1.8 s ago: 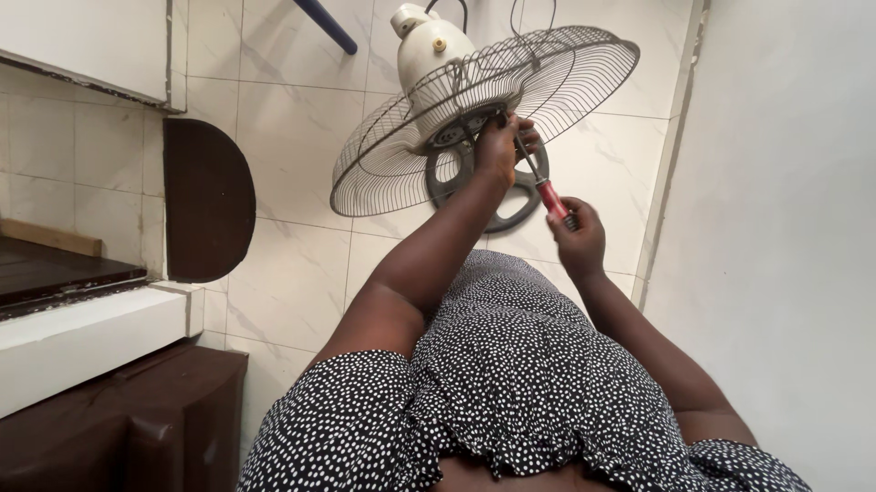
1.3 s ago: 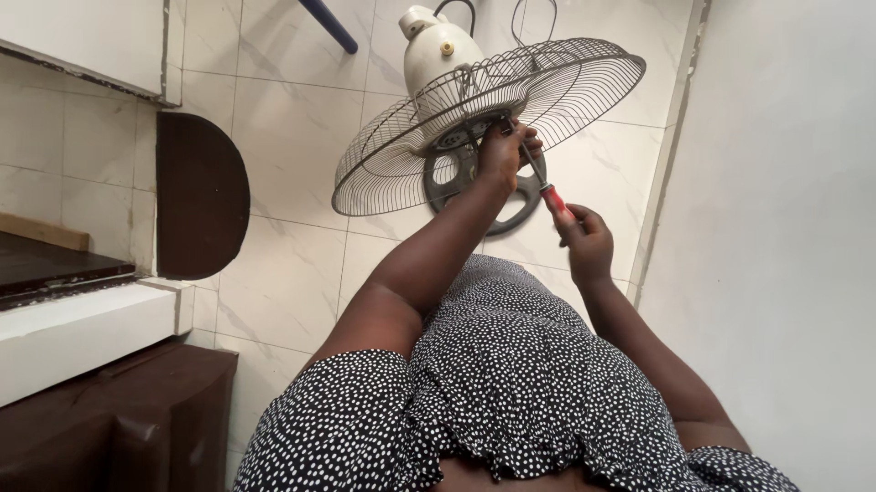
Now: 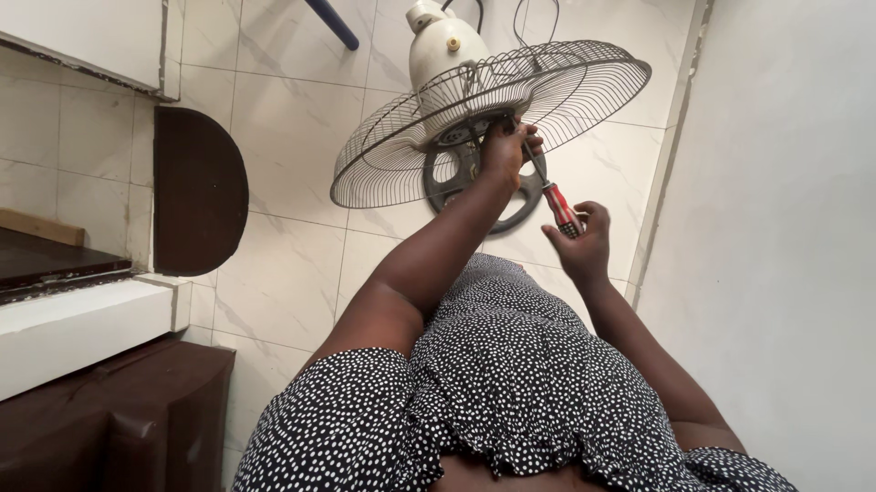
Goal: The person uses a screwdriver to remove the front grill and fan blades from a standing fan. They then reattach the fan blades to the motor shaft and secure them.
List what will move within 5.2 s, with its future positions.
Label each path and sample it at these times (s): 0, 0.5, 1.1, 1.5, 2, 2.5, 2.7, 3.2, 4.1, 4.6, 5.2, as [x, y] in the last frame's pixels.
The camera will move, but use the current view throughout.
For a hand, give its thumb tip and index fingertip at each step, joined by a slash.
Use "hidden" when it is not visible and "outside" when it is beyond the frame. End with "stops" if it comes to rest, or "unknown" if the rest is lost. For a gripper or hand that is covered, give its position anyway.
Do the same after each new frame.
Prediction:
left hand: [523, 126]/[522, 118] [522, 123]/[523, 116] [520, 121]/[522, 117] [521, 121]/[523, 119] [518, 120]/[517, 110] [521, 121]/[518, 115] [521, 119]/[516, 115] [519, 119]/[520, 105] [496, 126]/[508, 117] stops
right hand: [557, 218]/[577, 207] [566, 215]/[579, 207] [557, 221]/[576, 210] [563, 217]/[571, 207] [569, 201]/[553, 203] [544, 212]/[561, 196] [545, 210]/[560, 194] [558, 227]/[574, 205] [549, 226]/[562, 195] stops

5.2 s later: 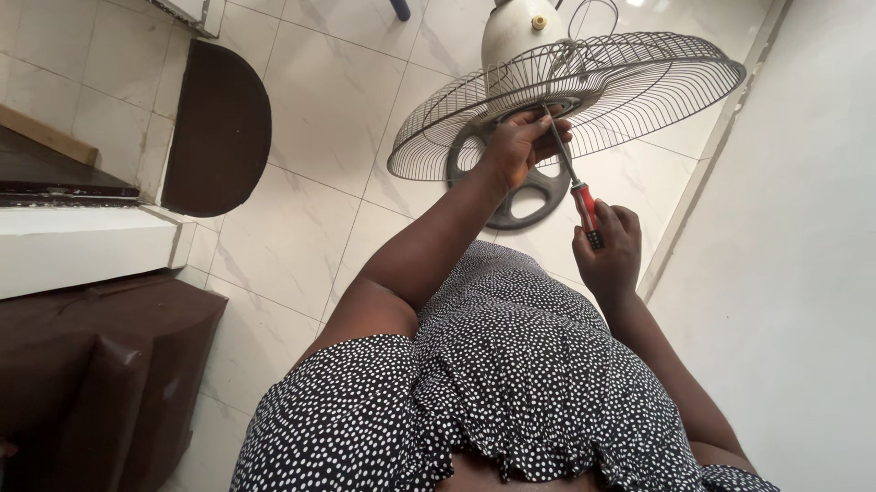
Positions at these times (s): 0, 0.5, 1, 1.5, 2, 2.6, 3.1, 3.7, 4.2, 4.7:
red-handled screwdriver: [578, 186] [578, 193] [578, 190] [579, 189] [579, 188] [576, 188] [569, 189] [554, 191] stops
left hand: [546, 117]/[560, 111] [532, 130]/[553, 116] [533, 128]/[550, 119] [533, 127]/[552, 115] [534, 126]/[553, 115] [537, 125]/[553, 116] [540, 129]/[557, 115] [551, 137]/[552, 130] [549, 131]/[553, 128] [552, 127]/[551, 128]
right hand: [579, 231]/[599, 203] [582, 237]/[600, 211] [581, 235]/[599, 208] [583, 234]/[599, 208] [583, 234]/[600, 208] [578, 229]/[596, 205] [596, 218]/[573, 210] [553, 237]/[563, 219] [555, 237]/[569, 220] [558, 231]/[572, 213]

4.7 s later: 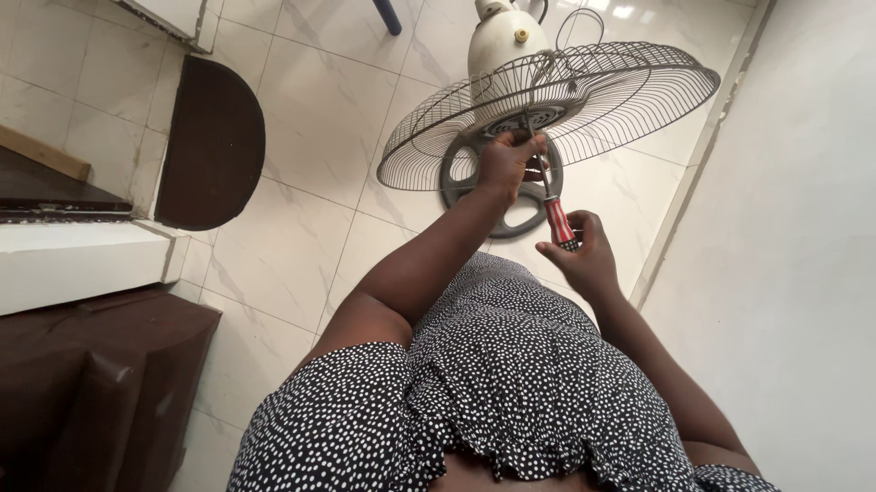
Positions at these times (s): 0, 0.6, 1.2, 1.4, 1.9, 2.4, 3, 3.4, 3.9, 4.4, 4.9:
right hand: [550, 238]/[563, 220] [555, 233]/[563, 222] [560, 224]/[550, 220] [570, 217]/[546, 216] [567, 219]/[543, 215] [568, 216]/[540, 215] [556, 222]/[538, 220] [543, 229]/[554, 215] [545, 233]/[571, 210] [567, 218]/[551, 218] [555, 220]/[559, 210]

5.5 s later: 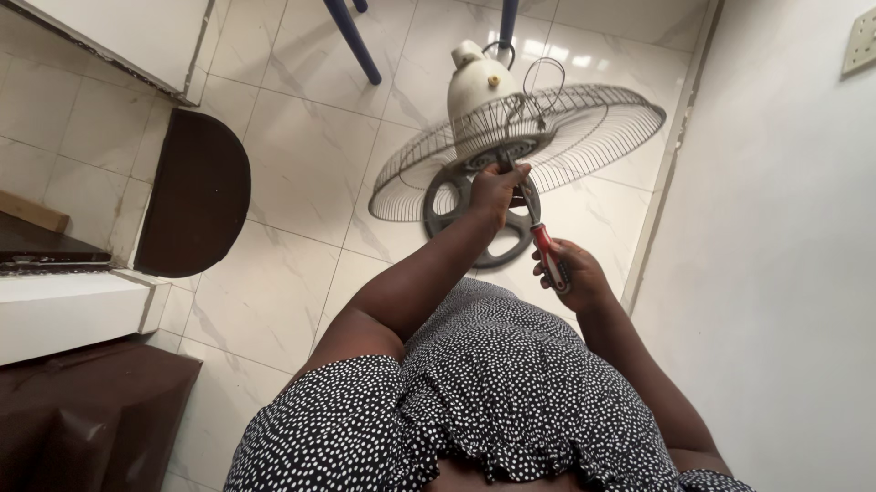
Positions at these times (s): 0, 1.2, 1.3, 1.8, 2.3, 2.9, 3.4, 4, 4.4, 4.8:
red-handled screwdriver: [538, 227] outside outside outside outside outside outside outside outside outside
left hand: [528, 167]/[522, 172] [417, 273]/[428, 264] [366, 266]/[378, 253] [173, 184]/[177, 164] [152, 51]/[135, 18] outside outside outside outside outside
right hand: [555, 243]/[540, 243] [426, 302]/[426, 291] [379, 288]/[376, 275] [191, 195]/[190, 185] [147, 2]/outside outside outside outside outside outside

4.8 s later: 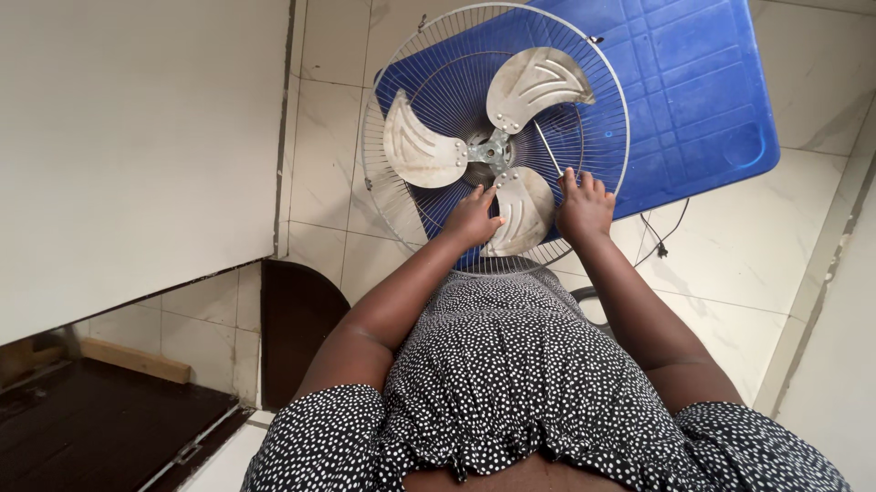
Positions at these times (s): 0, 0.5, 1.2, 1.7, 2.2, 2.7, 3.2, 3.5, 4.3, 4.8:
red-handled screwdriver: [561, 175] [538, 175] [508, 176] stops
three-blade metal fan propeller: [491, 152] [491, 152] [494, 150] [493, 150] [487, 145] [505, 167] [500, 221] [472, 281] [514, 463] outside
left hand: [502, 221]/[491, 184] [495, 222]/[484, 186] [497, 221]/[484, 184] [492, 223]/[479, 186] [493, 226]/[477, 190] [498, 219]/[491, 204] [486, 251]/[485, 202] [455, 300]/[464, 262] [499, 468]/[512, 453] outside
right hand: [568, 196]/[571, 168] [563, 204]/[569, 164] [492, 197]/[510, 157] [499, 188]/[510, 154] [494, 183]/[504, 148] [517, 194]/[524, 160] [509, 261]/[520, 229] [469, 316]/[489, 294] [499, 485]/[527, 479] outside

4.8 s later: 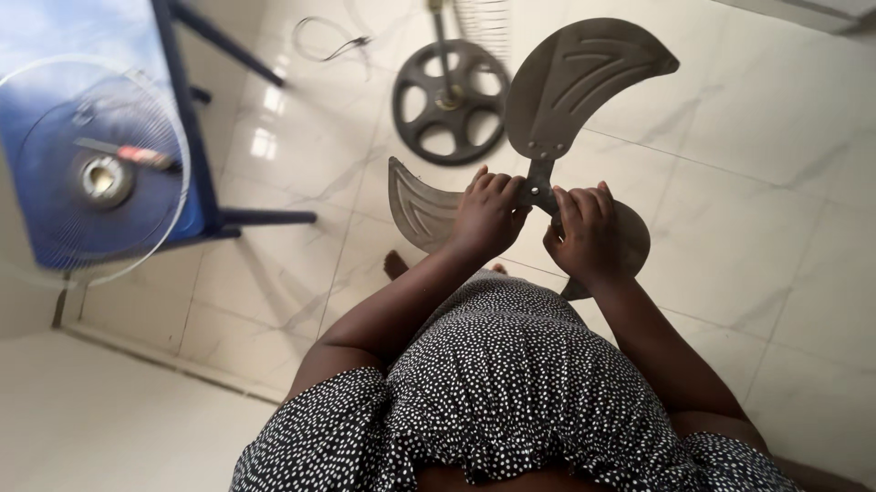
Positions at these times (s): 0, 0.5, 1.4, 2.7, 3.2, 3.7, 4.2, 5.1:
three-blade metal fan propeller: [537, 190] [692, 200] outside outside outside [768, 16] outside [730, 24]
left hand: [527, 207]/[522, 183] [679, 217]/[672, 201] outside [826, 26]/[823, 7] [828, 3]/outside [784, 31]/[780, 32] outside [784, 83]/[784, 85]
right hand: [554, 224]/[557, 190] [708, 227]/[718, 202] outside [857, 2]/outside outside [772, 24]/[744, 17] [733, 20]/[721, 28] [690, 45]/[682, 46]

